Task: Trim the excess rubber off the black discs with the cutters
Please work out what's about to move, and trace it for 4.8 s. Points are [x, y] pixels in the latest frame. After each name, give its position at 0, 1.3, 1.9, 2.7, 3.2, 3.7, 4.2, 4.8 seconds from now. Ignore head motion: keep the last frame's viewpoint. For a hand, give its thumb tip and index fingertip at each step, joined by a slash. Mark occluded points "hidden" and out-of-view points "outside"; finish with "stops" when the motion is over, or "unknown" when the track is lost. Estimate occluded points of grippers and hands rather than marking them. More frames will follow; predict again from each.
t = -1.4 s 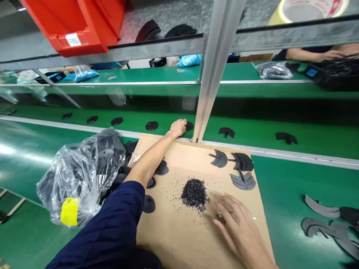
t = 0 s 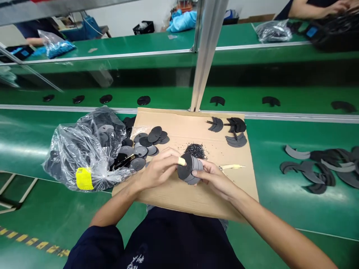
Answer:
cream-handled cutters: [225, 170] [225, 170] [225, 170] [225, 170] [222, 171] [206, 176] [211, 171] [207, 176]
black crescent-shaped disc part: [194, 172] [194, 178] [195, 182] [193, 179] [187, 176] [188, 179] [185, 179] [193, 171]
left hand: [175, 161]/[183, 163] [192, 176]/[196, 167] [192, 179]/[199, 171] [190, 176]/[197, 167] [190, 175]/[192, 166] [191, 180]/[195, 171] [192, 178]/[195, 170] [192, 170]/[196, 165]
right hand: [189, 170]/[187, 166] [201, 174]/[191, 172] [204, 178]/[189, 173] [201, 181]/[195, 167] [223, 175]/[216, 165] [205, 182]/[202, 171] [207, 174]/[208, 167] [206, 170]/[200, 169]

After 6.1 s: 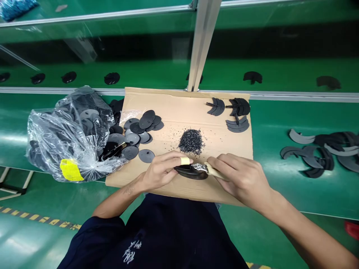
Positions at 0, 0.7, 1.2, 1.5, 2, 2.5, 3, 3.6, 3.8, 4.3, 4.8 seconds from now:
cream-handled cutters: [209, 170] [217, 157] [210, 165] [219, 153] [228, 161] [226, 157] stops
black crescent-shaped disc part: [191, 172] [186, 155] [189, 160] [166, 106] [133, 79] stops
black crescent-shaped disc part: [201, 78] [201, 78] [201, 78] [201, 78] [187, 83] [177, 87] [192, 162] [180, 170] [188, 166] [190, 166] [187, 162]
small black oval disc: hidden hidden hidden hidden hidden hidden [153, 115] [175, 156] [181, 157] [182, 158] hidden
left hand: [178, 163]/[193, 160] [182, 157]/[185, 153] [187, 157]/[192, 160] [162, 103]/[164, 103] [174, 72]/[173, 74] [166, 90]/[169, 91] [150, 121]/[157, 122] [170, 147]/[180, 151] [170, 152]/[180, 156] [171, 155]/[182, 157] [180, 154]/[182, 148]
right hand: [216, 162]/[207, 162] [214, 156]/[209, 149] [207, 157]/[201, 157] [214, 154]/[212, 146] [221, 161]/[220, 152] [216, 154]/[212, 138] [192, 157]/[192, 151] [182, 161]/[181, 158] [186, 162]/[186, 157] [188, 158]/[191, 159] [187, 157]/[190, 157]

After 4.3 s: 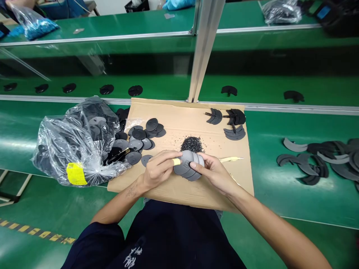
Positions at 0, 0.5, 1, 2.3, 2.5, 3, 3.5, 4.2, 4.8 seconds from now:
cream-handled cutters: [226, 163] [226, 163] [226, 163] [226, 163] [226, 163] [226, 163] [219, 166] [206, 171] [205, 170]
black crescent-shaped disc part: [191, 167] [189, 164] [188, 164] [185, 166] [187, 170] [187, 175] [167, 159] [182, 168] [178, 168]
left hand: [172, 160]/[183, 161] [181, 159]/[183, 153] [181, 159]/[182, 155] [187, 168]/[189, 157] [190, 172]/[194, 160] [188, 175]/[193, 168] [168, 151]/[170, 153] [189, 172]/[193, 165] [187, 173]/[190, 163]
right hand: [189, 162]/[192, 164] [188, 161]/[190, 162] [188, 160]/[191, 164] [192, 168]/[186, 164] [197, 169]/[187, 165] [199, 175]/[186, 168] [212, 173]/[214, 156] [204, 176]/[200, 161] [204, 173]/[200, 163]

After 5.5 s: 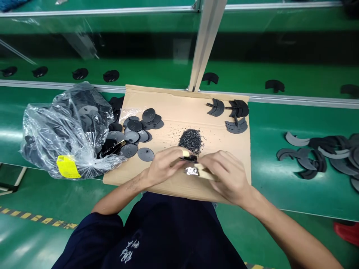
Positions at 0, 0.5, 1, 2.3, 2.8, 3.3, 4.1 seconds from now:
cream-handled cutters: [201, 173] [207, 166] [205, 169] [231, 156] [239, 158] [226, 156] [226, 156]
black crescent-shaped disc part: [188, 159] [188, 168] [190, 172] [157, 86] [140, 73] stops
black crescent-shaped disc part: [210, 78] [210, 78] [210, 78] [210, 78] [191, 76] [168, 74] [197, 162]
left hand: [188, 160]/[193, 155] [178, 160]/[191, 157] [180, 165]/[193, 162] [155, 84]/[158, 85] unknown
right hand: [200, 164]/[194, 162] [208, 162]/[203, 154] [214, 160]/[206, 160] [220, 156]/[217, 150] [222, 162]/[221, 152] unknown

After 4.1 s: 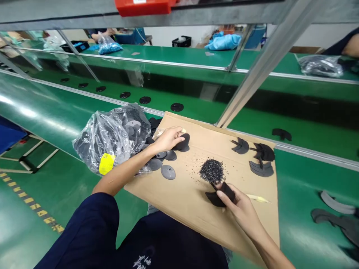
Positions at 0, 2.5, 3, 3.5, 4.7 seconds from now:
black crescent-shaped disc part: [220, 195] hidden [210, 186] [209, 192] [212, 198]
left hand: [182, 139]/[184, 136] [216, 183]/[217, 175] [215, 183]/[217, 177] [215, 186]/[219, 180] [219, 201]/[226, 192]

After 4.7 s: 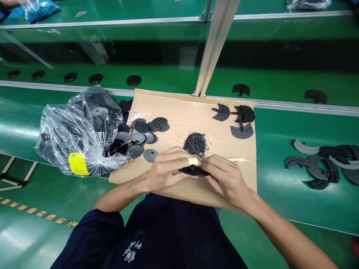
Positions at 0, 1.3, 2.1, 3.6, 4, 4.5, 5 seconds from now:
cream-handled cutters: [233, 161] [227, 168] [210, 174] [208, 176] [211, 166] [209, 169] [209, 170]
black crescent-shaped disc part: [194, 170] [178, 162] [187, 169] [193, 161] [193, 165] [193, 169] [193, 170]
left hand: [198, 173]/[203, 163] [184, 164]/[183, 156] [194, 175]/[195, 166] [184, 156]/[197, 154] [188, 162]/[196, 158] [189, 165]/[197, 160] [188, 166]/[197, 161]
right hand: [203, 169]/[194, 165] [223, 169]/[224, 156] [208, 177]/[202, 161] [211, 167]/[203, 162] [211, 162]/[206, 156] [219, 161]/[209, 159] [221, 163]/[208, 162]

